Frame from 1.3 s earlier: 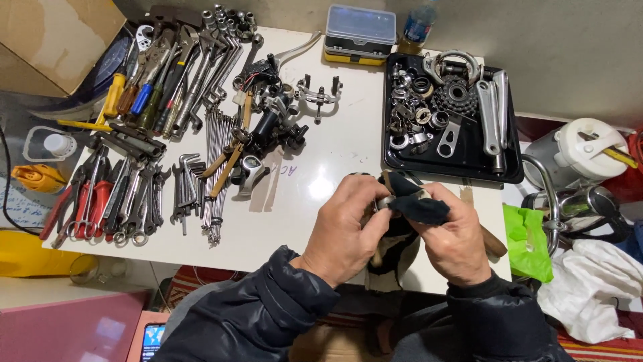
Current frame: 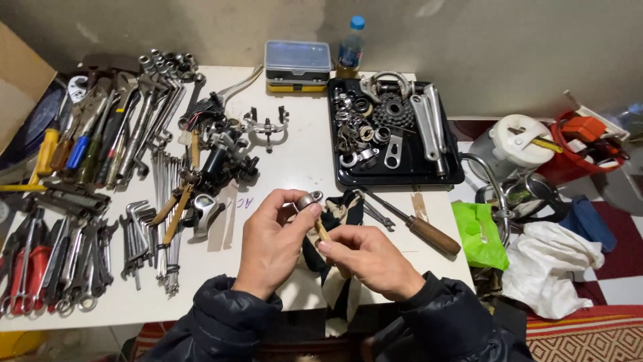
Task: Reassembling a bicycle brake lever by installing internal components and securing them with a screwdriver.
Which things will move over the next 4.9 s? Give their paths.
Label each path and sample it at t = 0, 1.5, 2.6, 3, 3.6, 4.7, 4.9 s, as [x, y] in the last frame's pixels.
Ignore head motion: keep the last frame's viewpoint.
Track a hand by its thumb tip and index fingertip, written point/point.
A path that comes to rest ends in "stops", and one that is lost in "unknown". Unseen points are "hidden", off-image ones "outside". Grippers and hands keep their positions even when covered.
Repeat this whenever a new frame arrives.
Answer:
brake lever with tan grip and metal clamp: [318, 221] [447, 137] [442, 122] [422, 153] stops
brake lever with brown grip: [169, 205] [169, 205] [169, 205] [169, 205] hidden [182, 194] [189, 199]
left hand: [316, 206]/[313, 205] [332, 230]/[331, 223] [335, 239]/[329, 228] [354, 240]/[359, 237] [208, 189]/[201, 195] [184, 200]/[186, 192] [205, 195]/[174, 181]
right hand: [320, 244]/[322, 257] [443, 152]/[449, 158] [447, 133]/[445, 129] [466, 171]/[465, 159] [322, 297]/[318, 284] [317, 285]/[316, 270] [314, 292]/[315, 277]

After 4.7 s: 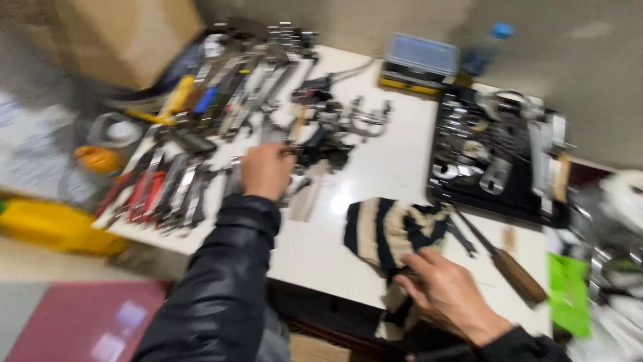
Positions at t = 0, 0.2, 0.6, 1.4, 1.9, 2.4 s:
brake lever with brown grip: [286, 153] [296, 159] [286, 147] [263, 170] [255, 158] [260, 151]
left hand: [288, 158]/[289, 152] [307, 159]/[282, 139] [282, 153]/[277, 136] [253, 161]/[263, 155] [252, 154]/[249, 143] [262, 150]/[261, 141]
right hand: [399, 279]/[402, 264] [396, 285]/[399, 270] [400, 289]/[404, 273] [402, 295]/[402, 272] stops

